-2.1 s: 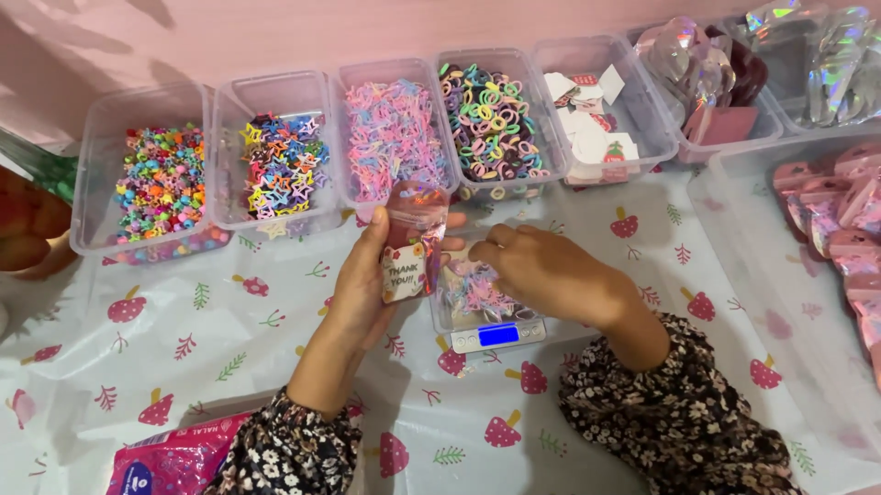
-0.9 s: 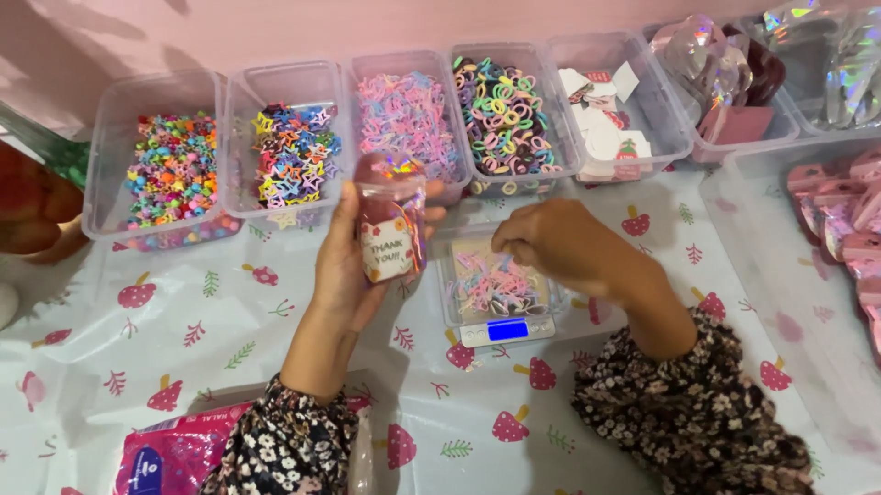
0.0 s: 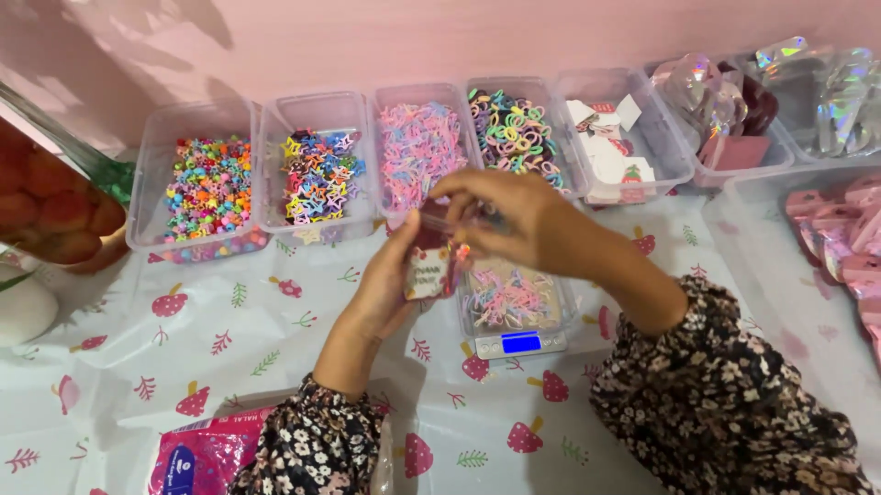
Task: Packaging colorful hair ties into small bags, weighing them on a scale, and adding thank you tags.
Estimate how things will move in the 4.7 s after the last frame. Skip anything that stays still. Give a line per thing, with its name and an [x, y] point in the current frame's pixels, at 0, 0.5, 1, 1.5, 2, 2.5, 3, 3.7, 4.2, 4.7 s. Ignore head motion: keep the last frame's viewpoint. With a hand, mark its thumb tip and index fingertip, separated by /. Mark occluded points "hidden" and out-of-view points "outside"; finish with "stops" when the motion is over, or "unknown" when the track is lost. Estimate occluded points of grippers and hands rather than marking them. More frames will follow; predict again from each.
pink holographic pouch with thank-you card: [432, 256] [462, 244] [465, 241] [463, 233] [470, 238] [491, 256] [491, 262] [494, 260] [487, 256] [468, 246]
bunch of small pastel hair ties: [507, 296] [507, 296] [507, 296] [507, 296] [499, 296] [504, 260] [494, 263] [496, 262] [486, 260] [462, 251]
left hand: [417, 209]/[459, 218] [490, 263]/[456, 192] [482, 267]/[459, 202] [473, 261]/[446, 201] [476, 270]/[456, 208] [495, 285]/[484, 226] [496, 286]/[487, 230] [498, 283]/[487, 227] [501, 281]/[487, 221] [487, 260]/[438, 223]
right hand: [455, 240]/[429, 203] [468, 233]/[454, 164] [468, 244]/[444, 200] [529, 302]/[507, 265] [521, 293]/[514, 290] [527, 246]/[519, 246] [517, 264]/[499, 219] [518, 245]/[521, 207] [498, 245]/[508, 207] [522, 258]/[517, 229]

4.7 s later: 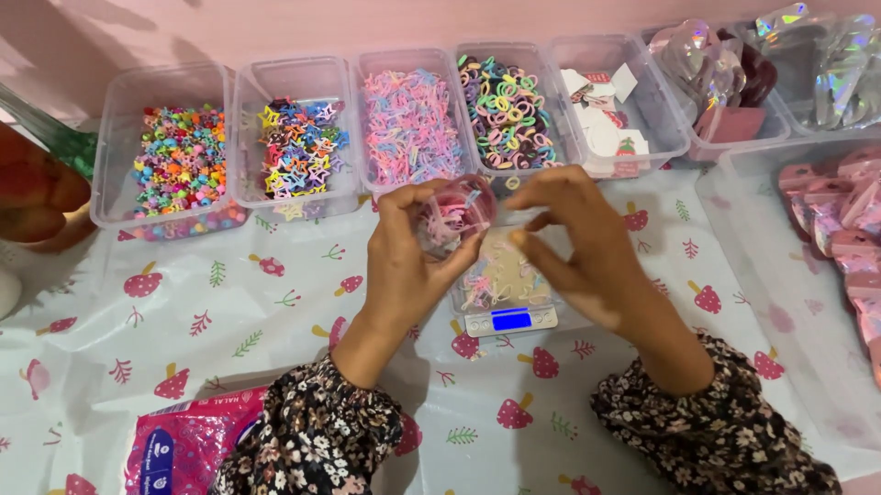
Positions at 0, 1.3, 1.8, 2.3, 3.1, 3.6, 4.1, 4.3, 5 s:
pink holographic pouch with thank-you card: [456, 220] [461, 243] [460, 242] [450, 253] [457, 239] [424, 213] stops
bunch of small pastel hair ties: [449, 224] [455, 251] [451, 250] [450, 250] [450, 249] [419, 226] stops
left hand: [475, 235]/[424, 196] [437, 203]/[487, 198] [426, 198]/[499, 205] [428, 201]/[480, 215] [430, 202]/[473, 218] [381, 175]/[462, 188] stops
right hand: [513, 232]/[507, 201] [500, 216]/[488, 187] [504, 202]/[492, 176] [470, 253]/[442, 209] [482, 234]/[471, 170] [521, 254]/[499, 219] [543, 264]/[522, 261] [536, 265]/[523, 259] [555, 268]/[540, 257]

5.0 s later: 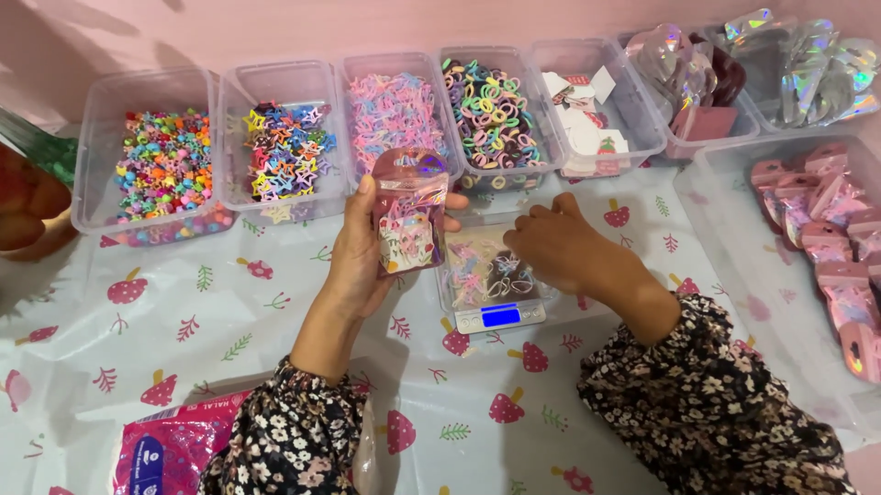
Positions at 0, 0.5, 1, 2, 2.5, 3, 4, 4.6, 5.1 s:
pink holographic pouch with thank-you card: [410, 213] [409, 211] [409, 209] [413, 212] [413, 212] [413, 212] [415, 214] [437, 223] [456, 240]
bunch of small pastel hair ties: [406, 224] [405, 222] [406, 222] [409, 224] [409, 225] [409, 224] [411, 227] [430, 235] [451, 248]
left hand: [367, 175]/[445, 184] [365, 175]/[443, 182] [366, 175]/[446, 185] [369, 175]/[448, 186] [371, 176]/[447, 188] [370, 173]/[446, 187] [377, 176]/[451, 188] [410, 185]/[468, 201] [454, 187]/[488, 215]
right hand: [543, 265]/[528, 255] [474, 265]/[475, 244] [459, 285]/[451, 271] [496, 247]/[482, 240] [531, 273]/[513, 262] [489, 265]/[477, 234] [471, 274]/[457, 262] [512, 190]/[498, 182] [480, 195]/[464, 191]

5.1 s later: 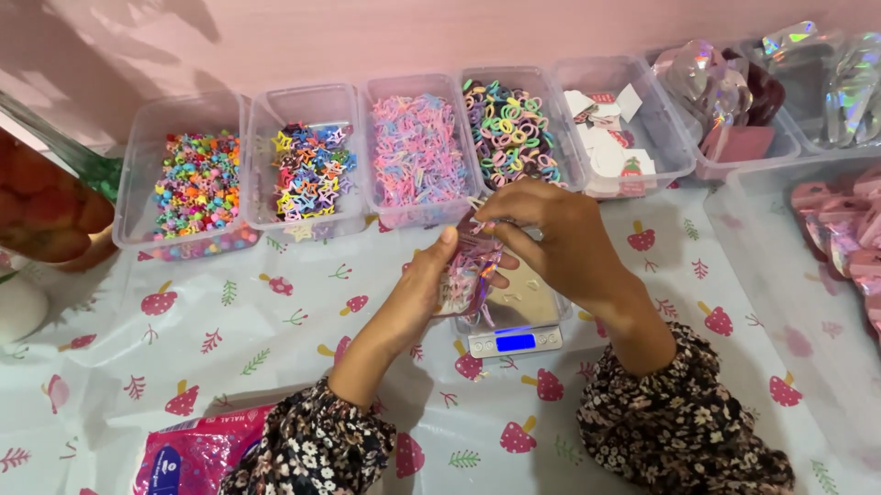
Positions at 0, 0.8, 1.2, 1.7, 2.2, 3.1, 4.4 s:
pink holographic pouch with thank-you card: [468, 268] [472, 270] [473, 272] [469, 273] [471, 273] [442, 247] [441, 244]
bunch of small pastel hair ties: [463, 276] [466, 280] [467, 282] [465, 282] [467, 281] [438, 258] [437, 257]
left hand: [465, 218]/[503, 242] [464, 226]/[504, 245] [463, 232]/[504, 244] [462, 227]/[502, 238] [460, 230]/[502, 241] [414, 207]/[479, 227] [408, 208]/[476, 222]
right hand: [493, 223]/[476, 220] [496, 231]/[478, 232] [487, 237]/[466, 230] [479, 245]/[465, 220] [496, 228]/[475, 219] [523, 295]/[515, 271] [486, 293]/[481, 273]

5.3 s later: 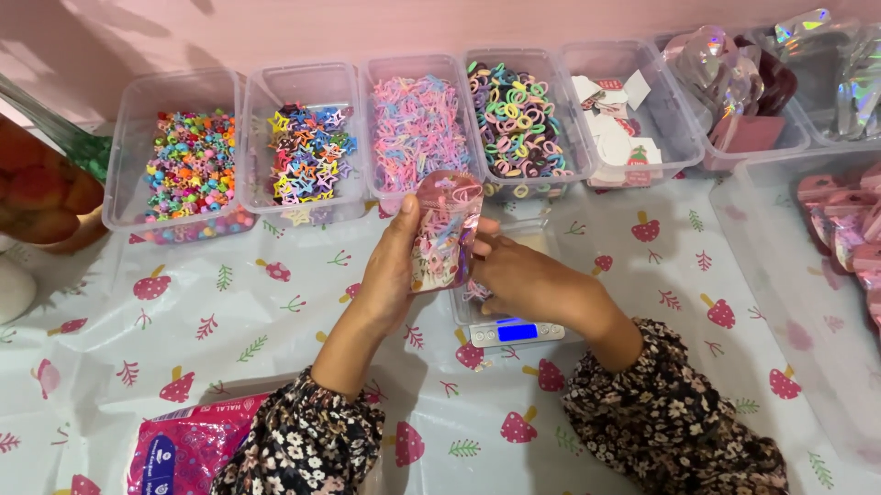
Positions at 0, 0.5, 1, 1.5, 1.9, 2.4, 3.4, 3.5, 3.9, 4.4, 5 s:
pink holographic pouch with thank-you card: [445, 231] [445, 233] [471, 250] [475, 262] [476, 259] [477, 262] [475, 261] [474, 261] [475, 259] [476, 261] [471, 271]
bunch of small pastel hair ties: [440, 245] [441, 246] [464, 259] [470, 268] [470, 267] [472, 270] [470, 268] [469, 268] [469, 266] [470, 268] [467, 276]
left hand: [412, 194]/[480, 214] [414, 194]/[481, 212] [447, 205]/[505, 232] [461, 211]/[513, 240] [465, 208]/[511, 238] [458, 215]/[512, 242] [462, 213]/[511, 237] [462, 211]/[510, 238] [471, 208]/[510, 228] [462, 220]/[508, 231] [471, 219]/[506, 236]
right hand: [476, 308]/[457, 271] [489, 284]/[482, 280] [531, 199]/[516, 196] [496, 218]/[478, 220] [497, 218]/[480, 216] [507, 224]/[492, 222] [502, 214]/[484, 217] [507, 213]/[483, 212] [523, 215]/[487, 204] [505, 234]/[479, 204] [499, 253]/[458, 207]

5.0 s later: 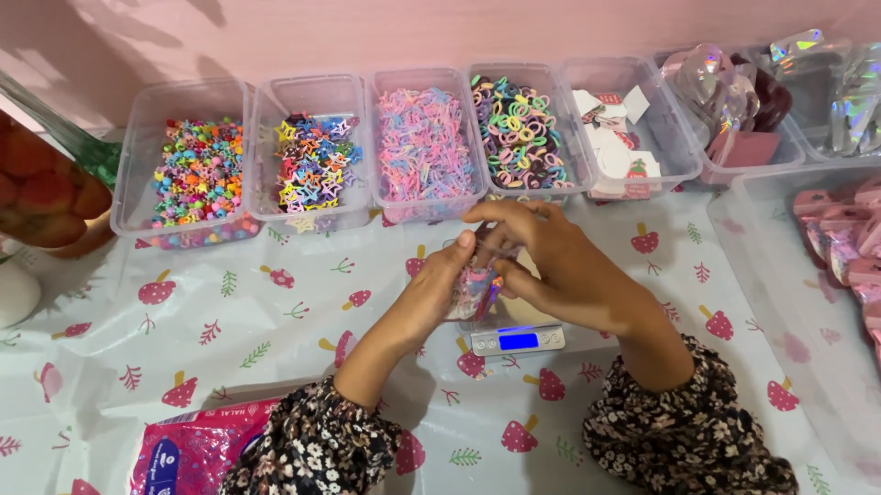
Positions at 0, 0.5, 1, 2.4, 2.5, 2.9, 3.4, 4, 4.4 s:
pink holographic pouch with thank-you card: [475, 279] [474, 281] [474, 276] [437, 239] [438, 238] [442, 244] [467, 270] [426, 234] [425, 235]
bunch of small pastel hair ties: [471, 283] [470, 288] [467, 286] [433, 250] [434, 250] [438, 254] [461, 277] [421, 245] [421, 246]
left hand: [476, 228]/[509, 245] [479, 227]/[512, 247] [471, 223]/[499, 239] [401, 189]/[470, 214] [401, 189]/[471, 213] [412, 192]/[475, 217] [454, 223]/[506, 255] [393, 187]/[455, 206] [390, 190]/[457, 198]
right hand: [502, 261]/[462, 216] [496, 272]/[462, 208] [490, 269]/[472, 183] [501, 288]/[487, 273] [495, 283]/[482, 269] [516, 256]/[503, 225] [503, 240]/[499, 190] [471, 231]/[485, 234] [465, 230]/[489, 234]

